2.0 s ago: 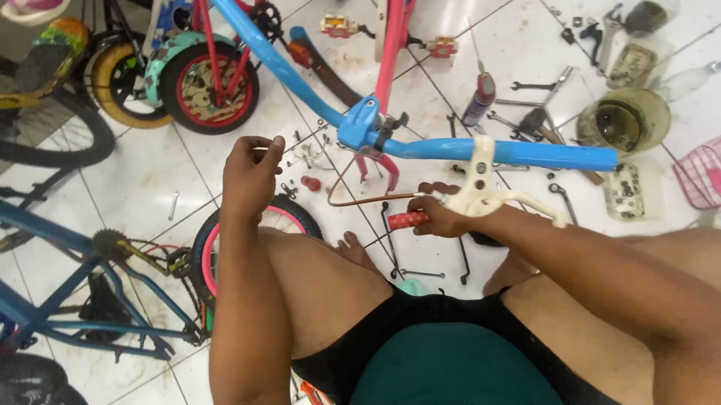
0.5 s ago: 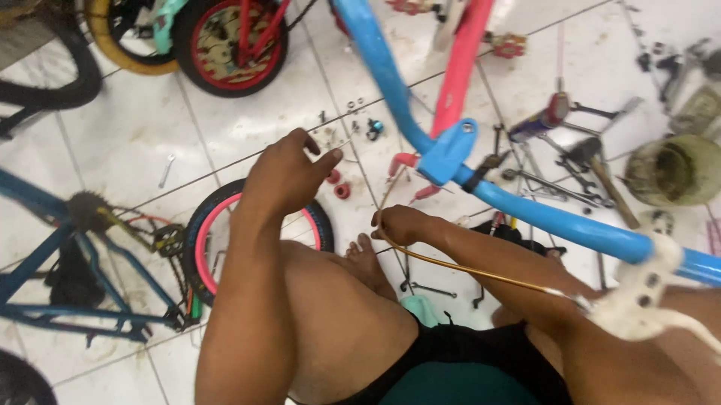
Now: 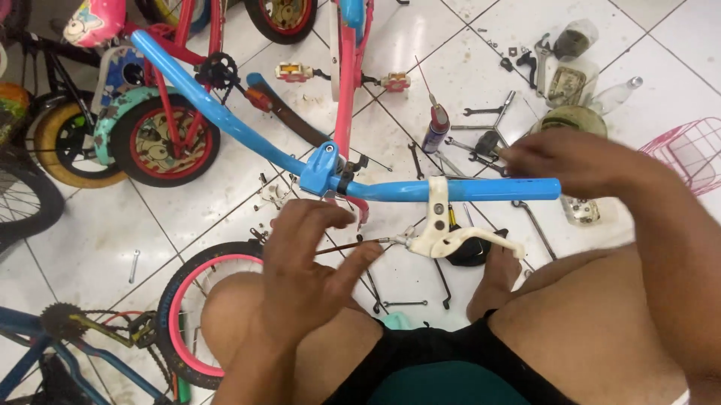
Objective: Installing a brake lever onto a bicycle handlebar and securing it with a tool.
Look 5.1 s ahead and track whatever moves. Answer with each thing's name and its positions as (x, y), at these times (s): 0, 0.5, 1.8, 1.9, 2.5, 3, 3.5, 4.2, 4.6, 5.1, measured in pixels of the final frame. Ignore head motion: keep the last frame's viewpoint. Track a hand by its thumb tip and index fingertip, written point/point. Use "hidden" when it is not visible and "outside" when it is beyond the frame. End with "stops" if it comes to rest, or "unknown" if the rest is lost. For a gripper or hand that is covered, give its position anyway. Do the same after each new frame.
blue bicycle handlebar: (340, 186) (346, 175) (360, 176) (363, 176) (365, 176) (367, 174) (343, 183) (358, 167) stops
white brake lever: (442, 234) (437, 216) (437, 210) (437, 213) (429, 215) (424, 217) (437, 221) (493, 147) (478, 155) (479, 162)
left hand: (372, 241)/(347, 214) (445, 245)/(412, 219) (433, 236)/(401, 206) (429, 239)/(397, 181) (414, 215)/(426, 162) (385, 249)/(389, 148) (300, 138)/(316, 128) (372, 181)/(341, 123) (373, 184)/(353, 131) (374, 184)/(356, 131)
right hand: (510, 163)/(518, 188) (505, 183)/(521, 192) (502, 199)/(516, 165) (497, 225)/(514, 138) (444, 218)/(447, 166) (446, 231)/(443, 165) (430, 262)/(441, 265) (475, 165)/(466, 162) (459, 170)/(452, 157) (478, 140)/(470, 165)

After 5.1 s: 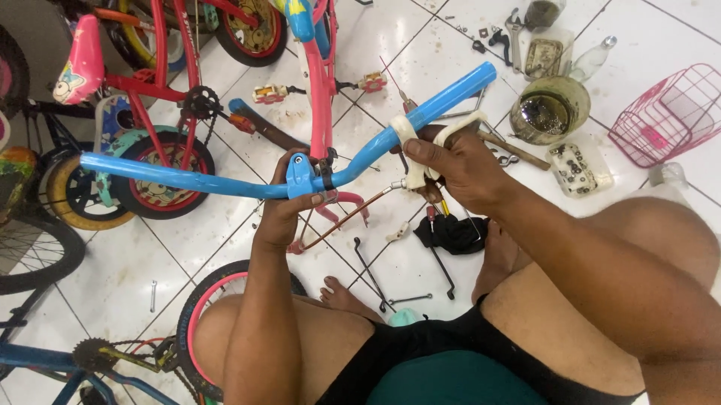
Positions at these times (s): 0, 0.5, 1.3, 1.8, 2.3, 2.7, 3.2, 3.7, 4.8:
white brake lever: (420, 159) (416, 161) (413, 158) (413, 174) (420, 176) (421, 179) (421, 186) (414, 194) (417, 210)
left hand: (324, 196)/(306, 146) (324, 198)/(302, 146) (319, 195)/(297, 151) (346, 192)/(348, 138) (386, 170)/(388, 175) (384, 168)/(383, 177) (380, 173)/(378, 181) (379, 182)/(378, 184) (380, 193)/(378, 195)
right hand: (406, 139)/(407, 164) (407, 133)/(412, 163) (407, 141)/(406, 168) (404, 161)/(400, 166) (403, 170)/(413, 185) (416, 165)/(418, 180) (420, 231)/(446, 238) (428, 194)/(388, 138) (434, 221)/(412, 172)

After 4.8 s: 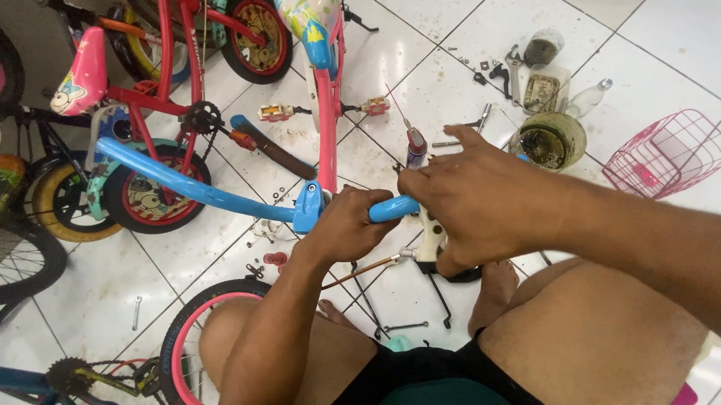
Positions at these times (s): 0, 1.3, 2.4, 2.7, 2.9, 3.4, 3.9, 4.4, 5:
blue bicycle handlebar: (324, 215) (319, 214) (309, 219) (315, 218) (314, 214) (316, 206) stops
white brake lever: (429, 239) (424, 215) (416, 211) (416, 211) (416, 211) (414, 196) stops
long silver hex key: (463, 237) (463, 237) (463, 237) (463, 237) (463, 237) (463, 231) (459, 213) (447, 178) (440, 175)
left hand: (393, 221)/(391, 222) (392, 213)/(389, 217) (389, 212)/(376, 189) (383, 205)/(374, 171) (380, 197)/(364, 190) (406, 205)/(401, 187) (399, 203)/(396, 175) (402, 207)/(405, 198) (403, 207)/(407, 202)
right hand: (449, 251)/(430, 202) (441, 236)/(412, 179) (487, 258)/(492, 262) (472, 255)/(471, 258) (470, 261)/(467, 258) (466, 259)/(471, 257) (456, 228)/(461, 236) (461, 199)/(441, 203) (439, 192)/(437, 193)

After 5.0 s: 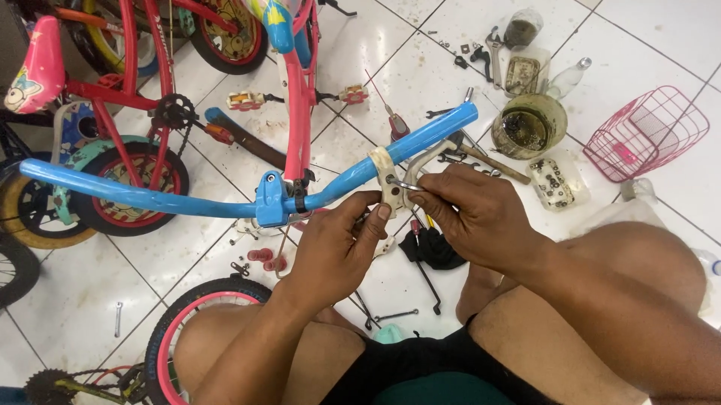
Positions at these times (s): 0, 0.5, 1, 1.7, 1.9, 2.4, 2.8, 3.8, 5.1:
long silver hex key: (412, 188) (408, 189) (409, 188) (433, 194) (434, 194) (443, 182) (464, 158) (480, 139) (469, 166)
left hand: (381, 205)/(386, 197) (378, 202)/(387, 194) (379, 201)/(387, 196) (411, 210)/(350, 163) (373, 152)/(374, 178) (383, 158)/(374, 191) (385, 159)/(386, 183) (376, 150)/(389, 162) (368, 153)/(383, 165)
right hand: (420, 188)/(417, 188) (415, 192)/(410, 197) (411, 189)/(408, 201) (439, 204)/(452, 222) (440, 206)/(452, 218) (452, 177)/(469, 181) (496, 170)/(532, 146) (508, 113)/(499, 137) (467, 206)/(486, 163)

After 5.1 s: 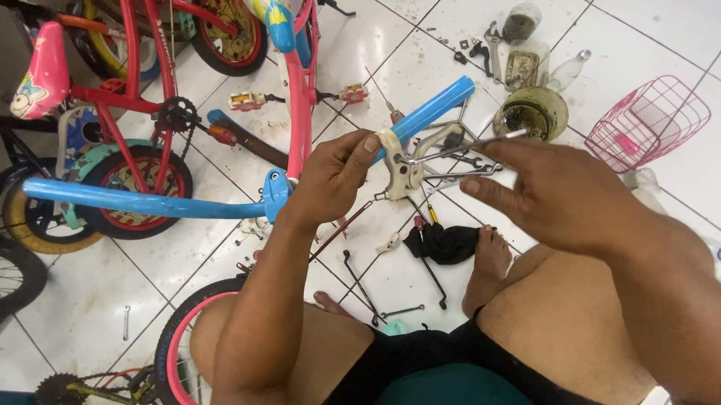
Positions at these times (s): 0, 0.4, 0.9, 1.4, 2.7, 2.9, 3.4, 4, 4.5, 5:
blue bicycle handlebar: (293, 202) (296, 198) (298, 182) (291, 176) (291, 202) (289, 200) stops
white brake lever: (404, 172) (400, 164) (396, 134) (391, 137) (385, 159) (385, 159) (384, 160) (378, 161) (359, 133) (368, 151)
long silver hex key: (469, 147) (421, 50) (305, 148) (440, 151) (412, 55) (422, 72) (443, 108) (393, 191) (313, 175) (387, 94)
left hand: (372, 141)/(387, 155) (364, 135)/(380, 143) (366, 117)/(372, 136) (362, 108)/(363, 144) (356, 130)/(351, 176) (354, 136)/(350, 173) (356, 128)/(352, 174) (347, 130)/(350, 171) (340, 141)/(345, 161) (346, 130)/(346, 174)
right hand: (469, 189)/(487, 151) (392, 118)/(431, 61) (332, 215)/(341, 133) (426, 214)/(436, 175) (389, 113)/(416, 60) (313, 199)/(319, 142) (421, 170)/(439, 127) (383, 281)/(392, 232) (335, 227)/(336, 168) (377, 164)/(389, 99)

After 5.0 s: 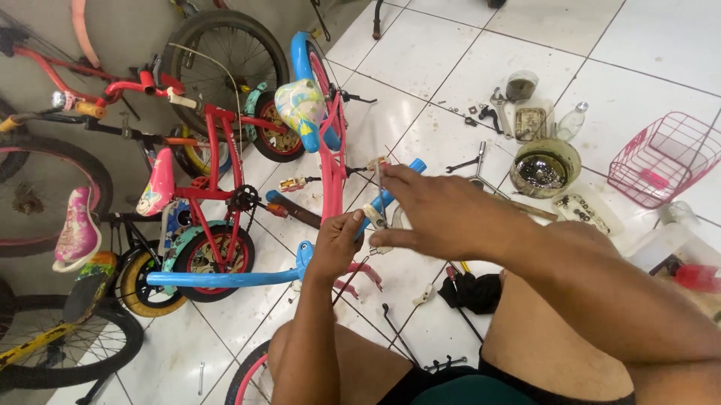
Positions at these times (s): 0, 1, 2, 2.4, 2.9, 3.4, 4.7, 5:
white brake lever: (379, 224) (382, 222) (379, 223) (379, 227) (371, 215) (383, 228) (382, 227) (365, 210)
long silver hex key: (381, 186) (345, 289) (395, 281) (397, 229) (361, 185) (418, 197) (404, 199) (325, 251)
right hand: (376, 239)/(385, 187) (366, 299)/(361, 260) (378, 288)/(388, 267) (391, 268)/(413, 262) (354, 230)/(362, 179) (405, 252)/(422, 215) (403, 255)/(412, 211) (351, 295)/(346, 237)

